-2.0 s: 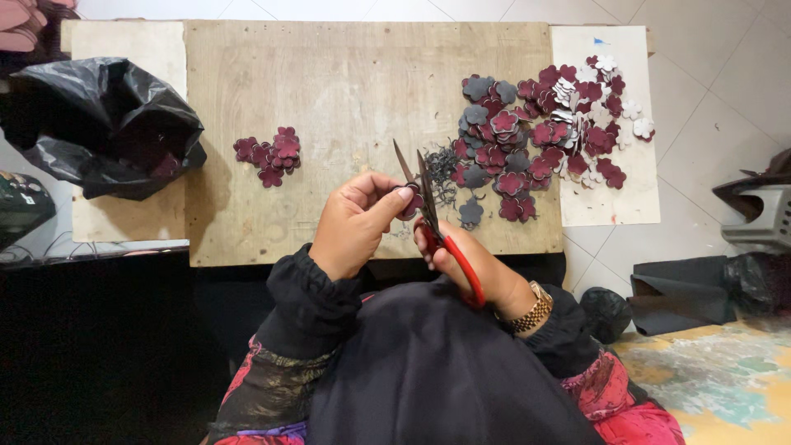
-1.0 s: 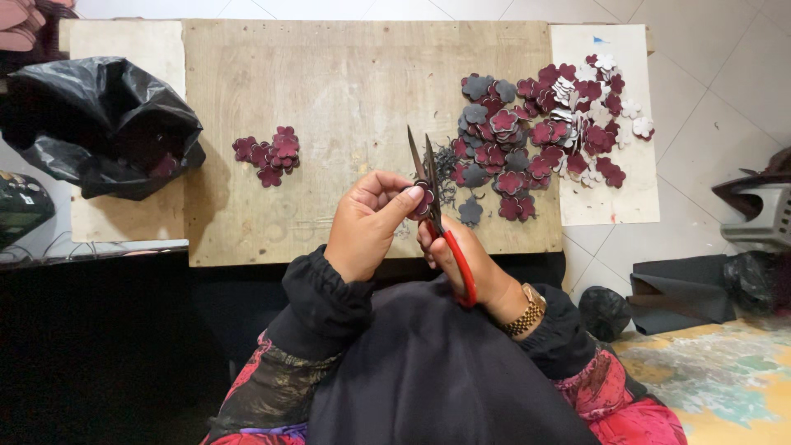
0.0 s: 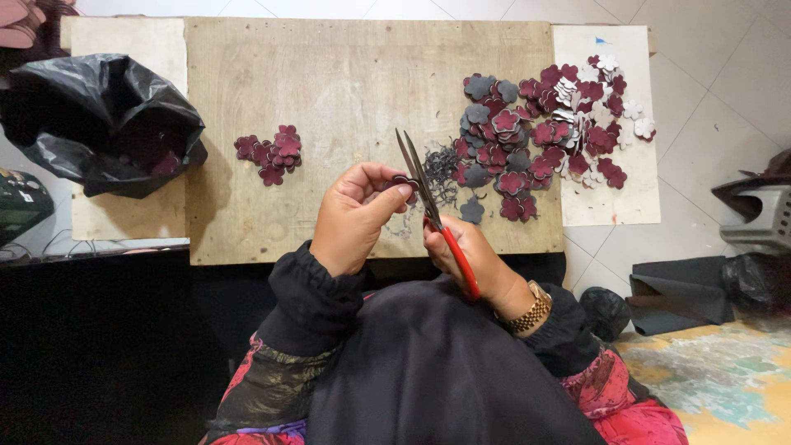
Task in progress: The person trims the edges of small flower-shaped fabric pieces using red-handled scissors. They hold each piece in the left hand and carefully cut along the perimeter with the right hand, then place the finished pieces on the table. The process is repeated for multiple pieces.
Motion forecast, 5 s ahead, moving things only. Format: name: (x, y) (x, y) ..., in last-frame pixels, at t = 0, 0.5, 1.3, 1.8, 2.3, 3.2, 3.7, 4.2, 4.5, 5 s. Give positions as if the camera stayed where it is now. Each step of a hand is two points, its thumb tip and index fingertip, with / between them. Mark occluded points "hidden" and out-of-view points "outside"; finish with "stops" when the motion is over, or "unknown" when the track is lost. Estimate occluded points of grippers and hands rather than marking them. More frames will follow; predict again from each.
maroon fabric flower piece: (404, 189) (394, 185) (404, 180) (407, 178) (397, 181) (403, 191) (412, 178) (420, 192) stops
left hand: (403, 188)/(401, 177) (393, 187)/(386, 161) (404, 186)/(382, 168) (405, 186)/(380, 172) (397, 189)/(370, 164) (402, 197)/(378, 169) (409, 183)/(391, 162) (415, 193)/(411, 193) stops
right hand: (430, 235)/(432, 247) (425, 256)/(412, 244) (427, 253)/(412, 239) (434, 247)/(416, 243) (436, 252)/(428, 256) (436, 257)/(420, 255) (449, 246)/(424, 242) (455, 250)/(415, 223) (445, 248)/(423, 238) (443, 246)/(427, 240)

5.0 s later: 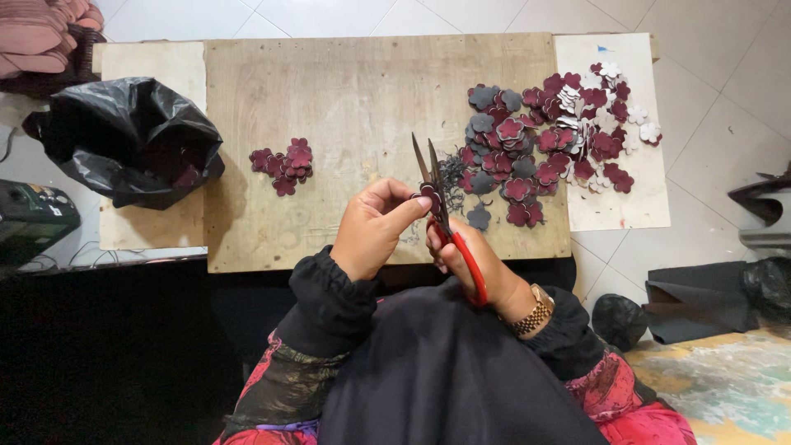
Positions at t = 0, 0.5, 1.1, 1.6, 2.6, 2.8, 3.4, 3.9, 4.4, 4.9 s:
maroon fabric flower piece: (424, 200) (419, 201) (412, 202) (405, 200) (413, 195) (413, 195) (406, 191) (398, 188) stops
left hand: (422, 202)/(418, 201) (414, 196)/(417, 192) (406, 194)/(409, 194) (400, 192)/(402, 191) (413, 195)/(408, 189) (415, 194)/(410, 189) (408, 192)/(405, 179) (400, 187)/(389, 167) (401, 188)/(387, 168) (400, 188)/(388, 178)
right hand: (448, 251)/(434, 246) (447, 254)/(438, 253) (440, 251)/(436, 256) (434, 244)/(437, 256) (443, 253)/(425, 245) (441, 249)/(426, 246) (440, 246)/(429, 252) (433, 247)/(428, 255) stops

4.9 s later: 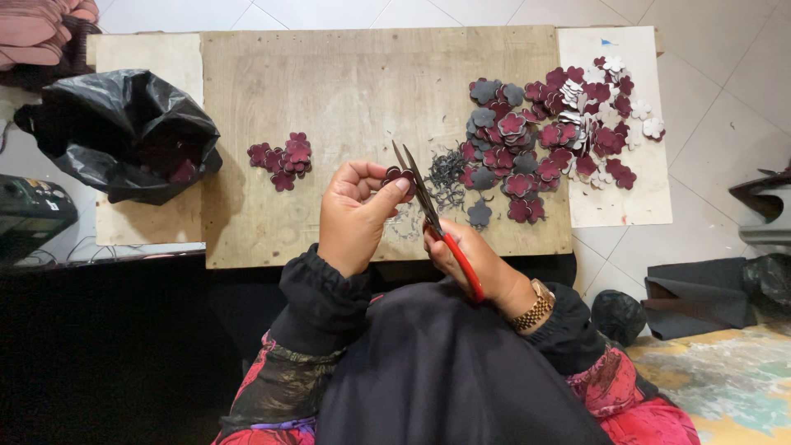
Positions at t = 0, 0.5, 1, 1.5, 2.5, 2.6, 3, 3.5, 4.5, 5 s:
maroon fabric flower piece: (399, 184) (396, 185) (399, 189) (414, 198) (411, 196) (408, 194) (409, 193) (403, 193) (407, 199) (419, 197)
left hand: (400, 184)/(388, 173) (394, 183)/(388, 173) (392, 184)/(385, 182) (407, 193)/(397, 189) (408, 194)/(399, 187) (408, 193)/(399, 186) (408, 192)/(398, 188) (404, 190)/(397, 182) (403, 191)/(401, 184) (413, 192)/(410, 186)
right hand: (434, 246)/(429, 250) (431, 248)/(435, 255) (451, 243)/(437, 245) (444, 250)/(410, 228) (440, 251)/(428, 248) (441, 252)/(420, 241) (440, 249)/(420, 239) (436, 248)/(430, 251) (438, 253)/(418, 242) (436, 252)/(423, 237)

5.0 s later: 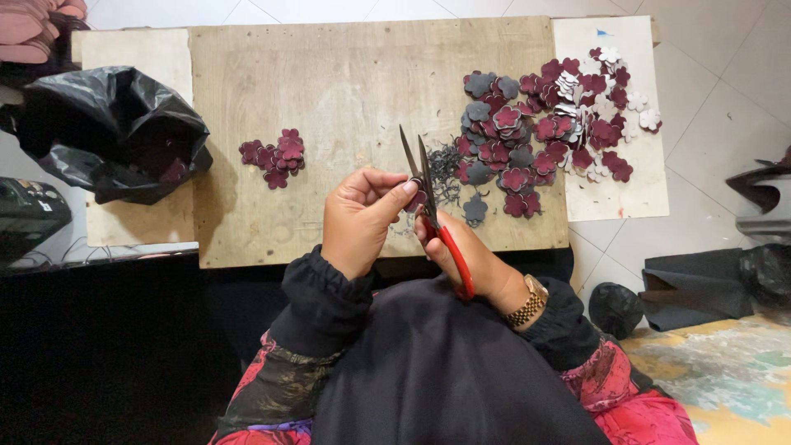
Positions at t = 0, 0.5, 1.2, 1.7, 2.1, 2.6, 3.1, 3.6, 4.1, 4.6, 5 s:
red-handled scissors: (433, 216) (432, 215) (427, 219) (424, 223) (428, 221) (426, 221) (425, 218) (438, 211) (454, 209) (444, 213) (535, 188)
maroon fabric flower piece: (414, 193) (410, 191) (396, 196) (384, 197) (379, 189) (393, 192) (391, 191) (401, 183) (293, 155) (284, 157) (284, 157)
left hand: (408, 188)/(404, 182) (404, 186)/(401, 178) (395, 192)/(390, 184) (386, 188)/(384, 182) (384, 187)/(379, 178) (396, 191)/(390, 184) (396, 191)/(392, 182) (394, 190)/(394, 165) (288, 130)/(292, 128) (301, 146)/(236, 122) (447, 243)/(412, 163)
right hand: (431, 248)/(419, 233) (435, 241)/(424, 241) (430, 245)/(427, 250) (420, 244)/(430, 251) (430, 249)/(415, 239) (424, 252)/(419, 242) (424, 237)/(425, 247) (439, 230)/(424, 234) (457, 227)/(439, 235) (440, 230)/(436, 235) (539, 201)/(507, 207)

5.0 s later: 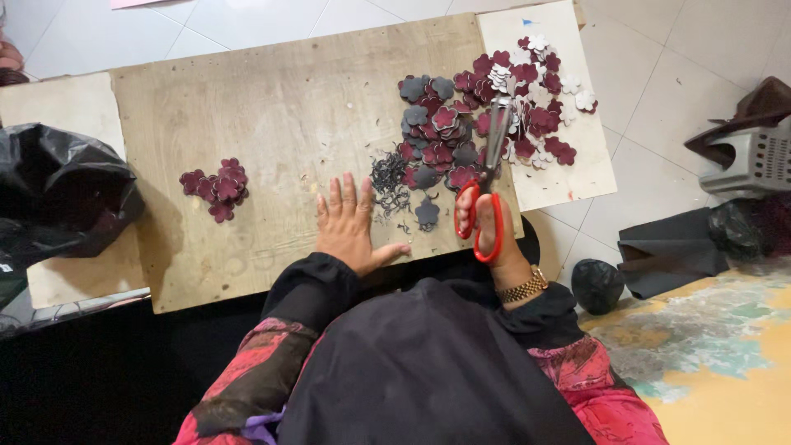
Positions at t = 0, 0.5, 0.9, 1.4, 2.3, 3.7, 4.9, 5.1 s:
red-handled scissors: (486, 182) (506, 187) (509, 189) (493, 178) (445, 158) (388, 219) (390, 231) (391, 231)
maroon fabric flower piece: (461, 178) (461, 178) (465, 176) (416, 158) (338, 175) (341, 183) (348, 201) (357, 207)
left hand: (412, 247)/(364, 173) (450, 193)/(456, 162) (462, 182)/(464, 168) (416, 164)/(415, 156) (337, 180)/(336, 169) (347, 186)/(332, 174) (356, 202)/(351, 194) (359, 205)/(356, 202)
right hand: (489, 195)/(464, 204) (511, 190)/(478, 202) (509, 191)/(480, 203) (457, 187)/(452, 203) (397, 200)/(409, 187) (390, 260)/(384, 245) (396, 263)/(375, 247) (401, 261)/(377, 250)

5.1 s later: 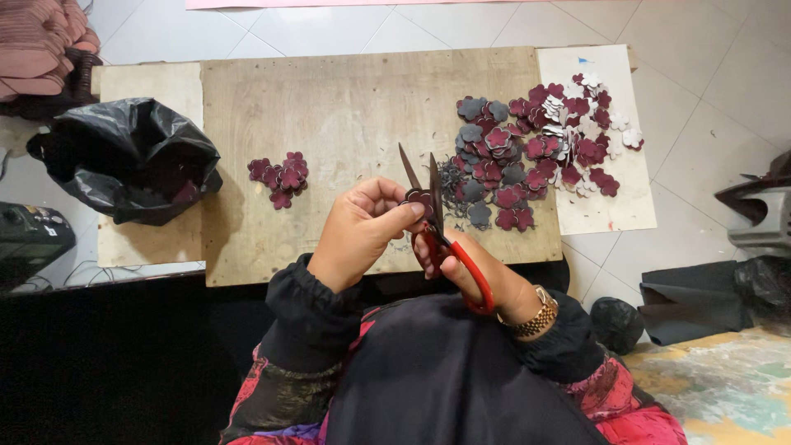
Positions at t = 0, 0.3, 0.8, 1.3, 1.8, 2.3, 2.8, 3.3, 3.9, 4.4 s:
red-handled scissors: (440, 235) (439, 232) (440, 228) (438, 225) (434, 225) (420, 229) (423, 225) (426, 230) (433, 231) (433, 228)
maroon fabric flower piece: (420, 206) (421, 207) (424, 206) (421, 201) (411, 202) (393, 201) (384, 191) (400, 197) (408, 200) (413, 197)
left hand: (413, 208)/(409, 204) (417, 209)/(414, 204) (420, 208)/(417, 213) (411, 200)/(413, 203) (403, 199)/(408, 199) (385, 195)/(386, 195) (381, 189)/(387, 183) (392, 195)/(397, 185) (402, 199)/(400, 194) (410, 198)/(404, 190)
right hand: (451, 263)/(420, 253) (452, 260)/(420, 252) (445, 258)/(424, 249) (445, 253)/(427, 250) (441, 253)/(432, 256) (421, 252)/(419, 259) (419, 252)/(419, 256) (428, 266)/(406, 242) (434, 265)/(409, 246) (437, 262)/(408, 235)

